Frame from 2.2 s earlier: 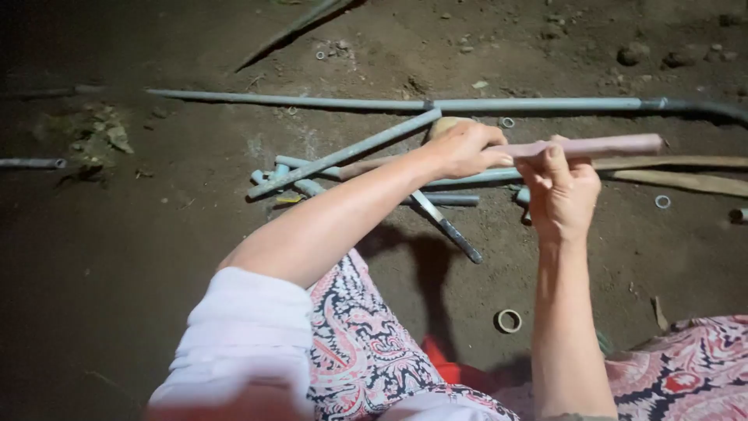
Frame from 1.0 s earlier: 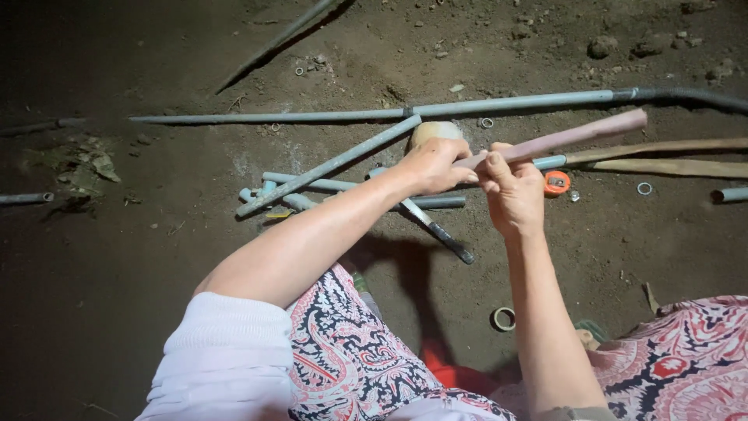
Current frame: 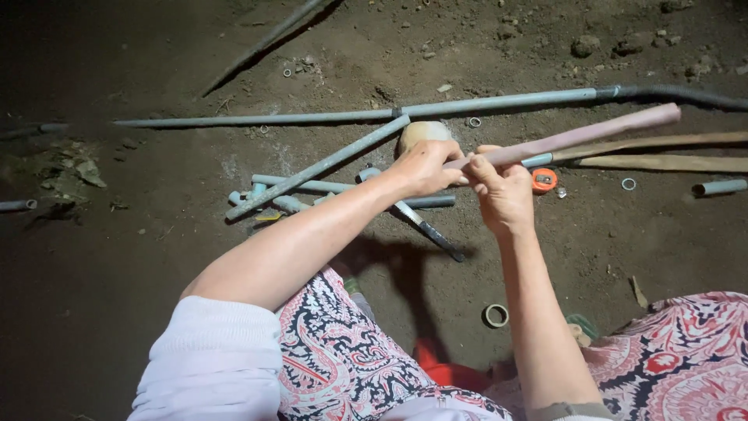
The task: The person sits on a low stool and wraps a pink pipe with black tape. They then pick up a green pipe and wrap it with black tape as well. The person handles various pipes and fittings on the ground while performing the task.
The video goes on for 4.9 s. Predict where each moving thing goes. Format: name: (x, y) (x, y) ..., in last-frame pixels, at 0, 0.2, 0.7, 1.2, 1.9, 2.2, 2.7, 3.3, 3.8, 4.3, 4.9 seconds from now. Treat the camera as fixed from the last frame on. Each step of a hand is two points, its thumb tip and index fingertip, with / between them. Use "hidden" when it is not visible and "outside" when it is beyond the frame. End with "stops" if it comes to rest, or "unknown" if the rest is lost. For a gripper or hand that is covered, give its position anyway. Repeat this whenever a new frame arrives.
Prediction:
pink pipe: (529, 150) (540, 149) (557, 152) (562, 154) (577, 153) (594, 154) (602, 155) (618, 151) (606, 148) (600, 143) (584, 153)
right hand: (473, 153)/(480, 147) (478, 156)/(483, 149) (507, 148)/(509, 146) (484, 157)/(488, 152) (472, 165)/(481, 156) (474, 166)/(483, 158) (484, 161)/(492, 153) (488, 163)/(500, 156) (467, 171)/(482, 156) (469, 168)/(481, 158) (478, 162)/(489, 156)

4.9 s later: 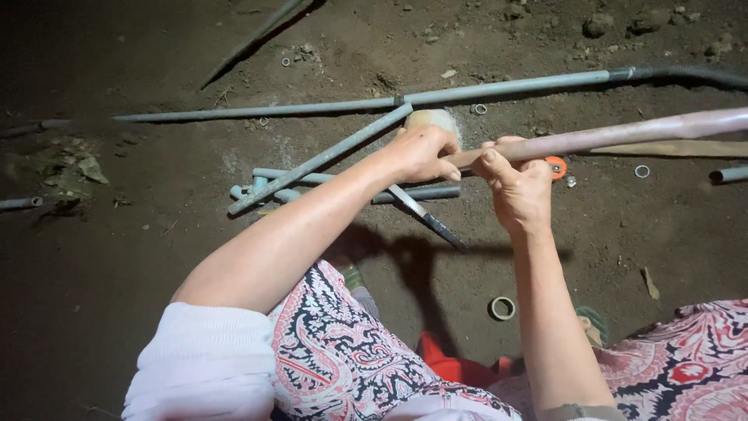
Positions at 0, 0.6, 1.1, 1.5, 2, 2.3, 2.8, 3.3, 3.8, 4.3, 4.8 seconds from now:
pink pipe: (598, 138) (594, 135) (590, 141) (601, 133) (605, 144) (604, 139) (606, 147) (548, 145) (539, 151) (487, 155) (462, 151)
left hand: (459, 179)/(456, 165) (466, 180)/(456, 170) (448, 178)/(444, 167) (460, 183)/(452, 181) (463, 167)/(465, 154) (458, 171)/(454, 164) (460, 171)/(462, 160) (465, 171)/(465, 155) (463, 167)/(460, 159) (464, 173)/(463, 161) (453, 168)/(449, 154)
right hand: (484, 150)/(496, 143) (482, 159)/(494, 150) (480, 154)/(495, 145) (459, 162)/(476, 150) (490, 152)/(500, 144) (485, 153)/(490, 146) (470, 157)/(479, 152) (479, 154)/(486, 142) (473, 155)/(477, 146) (472, 156)/(480, 145) (487, 151)/(493, 137)

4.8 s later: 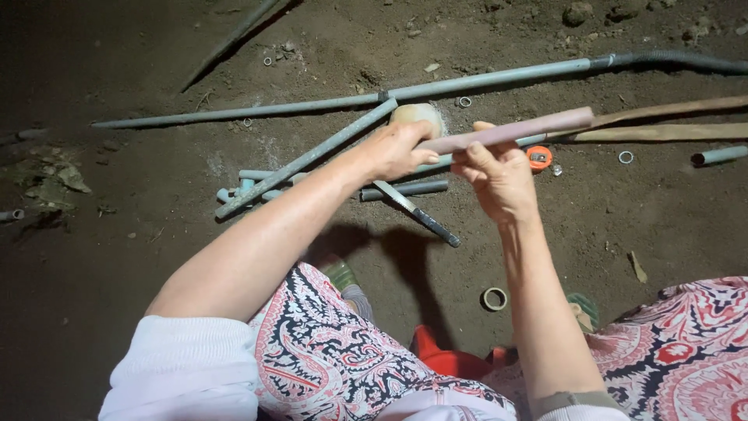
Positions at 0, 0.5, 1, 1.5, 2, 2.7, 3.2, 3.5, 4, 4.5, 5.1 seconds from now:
pink pipe: (444, 145) (440, 151) (417, 149) (431, 151) (418, 153) (424, 154) (432, 139) (480, 148) (541, 134) (560, 132) (565, 146)
left hand: (436, 162)/(432, 149) (449, 161)/(449, 151) (440, 162)/(441, 141) (449, 162)/(452, 152) (447, 166)/(451, 142) (445, 164)/(449, 152) (421, 161)/(415, 141) (451, 173)/(449, 160) (449, 168)/(451, 158) (454, 152)/(446, 139) (367, 150)/(358, 132)
right hand: (469, 144)/(475, 130) (454, 148)/(463, 136) (478, 143)/(483, 123) (464, 146)/(472, 135) (467, 142)/(473, 127) (458, 144)/(461, 136) (558, 119)/(542, 117) (457, 140)/(456, 139) (456, 147)/(458, 141) (483, 131)/(477, 136) (569, 129)/(564, 138)

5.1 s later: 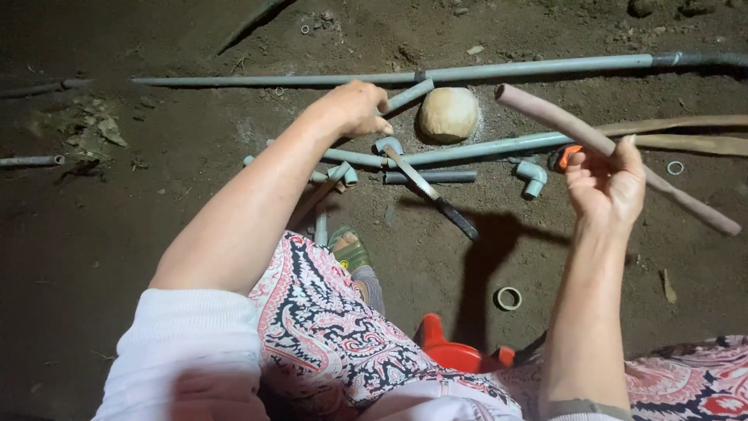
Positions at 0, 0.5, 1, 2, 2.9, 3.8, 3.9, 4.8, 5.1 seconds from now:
pink pipe: (617, 152) (581, 164) (555, 164) (700, 150) (698, 162) (685, 176) (682, 176) (669, 182) (666, 181)
medium grey pipe: (345, 129) (345, 129) (331, 135) (352, 118) (336, 138) (294, 135) (295, 134) (293, 159) (287, 146)
left hand: (395, 134)/(388, 114) (388, 89)/(380, 85) (396, 126)/(388, 96) (386, 134)/(379, 125) (401, 158)/(417, 136) (391, 161)/(406, 135) (392, 162)/(407, 135) (408, 179)/(417, 156) (403, 171)/(410, 147)
right hand: (625, 134)/(618, 143) (582, 142)/(572, 151) (544, 147)/(540, 161) (710, 108)/(682, 120) (712, 118)/(687, 119) (625, 123)/(603, 140) (622, 122)/(603, 141) (581, 129)/(566, 151) (570, 125)/(551, 140)

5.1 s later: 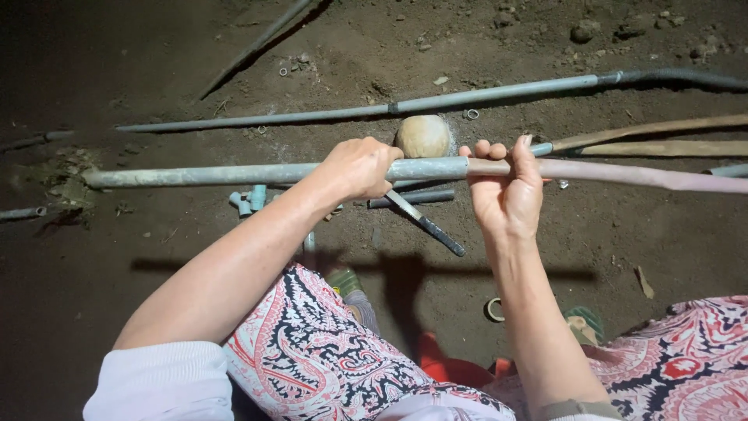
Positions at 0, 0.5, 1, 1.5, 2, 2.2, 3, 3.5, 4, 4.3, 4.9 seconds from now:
pink pipe: (609, 173) (595, 169) (535, 153) (536, 156) (524, 138) (498, 140) (387, 189) (358, 161) (340, 128) (341, 122) (342, 131)
medium grey pipe: (278, 174) (260, 165) (309, 146) (313, 152) (234, 136) (220, 145) (211, 190) (214, 183) (225, 162) (222, 153) (218, 152)
saw blade with black taped handle: (416, 215) (416, 215) (416, 215) (416, 215) (416, 215) (416, 215) (416, 215) (416, 215) (403, 208) stops
left hand: (387, 188)/(391, 167) (373, 181)/(383, 156) (387, 143)/(400, 141) (387, 146)/(398, 145) (318, 151)/(326, 132) (300, 159)/(308, 137) (307, 175)/(305, 138) (382, 172)/(396, 165) (360, 139)/(371, 126) (362, 135)/(373, 127) (358, 142)/(375, 130)
right hand: (525, 134)/(511, 148) (500, 137)/(492, 146) (485, 146)/(490, 142) (480, 143)/(489, 153) (559, 132)/(548, 128) (561, 133)/(552, 129) (435, 190)/(440, 184) (413, 181)/(421, 169) (442, 215)/(449, 212) (431, 232)/(438, 222) (453, 249)/(451, 243)

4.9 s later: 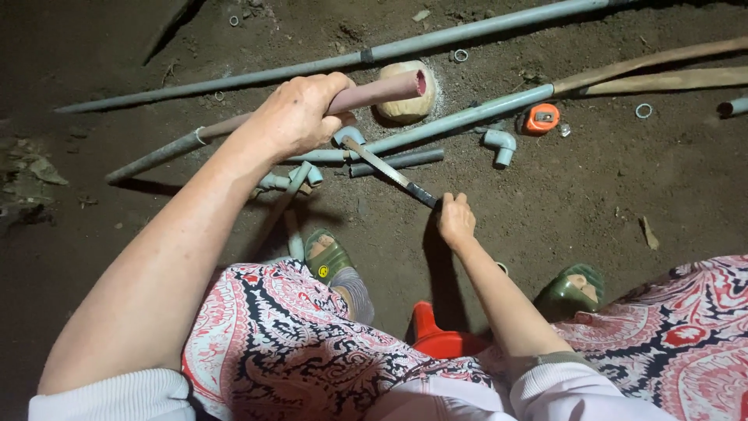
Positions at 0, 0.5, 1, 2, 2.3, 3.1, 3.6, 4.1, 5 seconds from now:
pink pipe: (309, 108) (312, 106) (321, 95) (342, 106) (344, 102) (320, 102) (318, 103) (326, 107) (337, 113)
medium grey pipe: (155, 157) (151, 159) (140, 157) (139, 157) (146, 157) (171, 139) (170, 138) (186, 119) (199, 102)
saw blade with black taped handle: (395, 175) (404, 170) (465, 127) stops
short dark grey pipe: (397, 163) (397, 163) (397, 163) (386, 177) (384, 171) (401, 166) stops
blue-grey elbow fitting: (503, 144) (503, 144) (503, 144) (503, 144) (503, 144) (497, 136) (501, 139) (505, 128) (505, 128)
green pipe with tan hose: (649, 83) (649, 83) (649, 83) (649, 83) (649, 83) (649, 83) (649, 83) (649, 83) (613, 105)
left hand: (329, 120)/(349, 102) (339, 118)/(354, 101) (337, 107)/(352, 91) (370, 118)/(369, 95) (371, 114)/(374, 87) (375, 104)/(372, 83) (372, 108)/(367, 79) (372, 114)/(368, 84) (377, 130)/(372, 96)
right hand: (451, 214)/(448, 207) (442, 205)/(443, 200) (471, 173)/(480, 166) (420, 191)/(427, 174) (417, 149)/(429, 154) (490, 145)/(505, 135) (513, 153)/(516, 149) (570, 126)/(586, 112) (573, 104)/(573, 103)

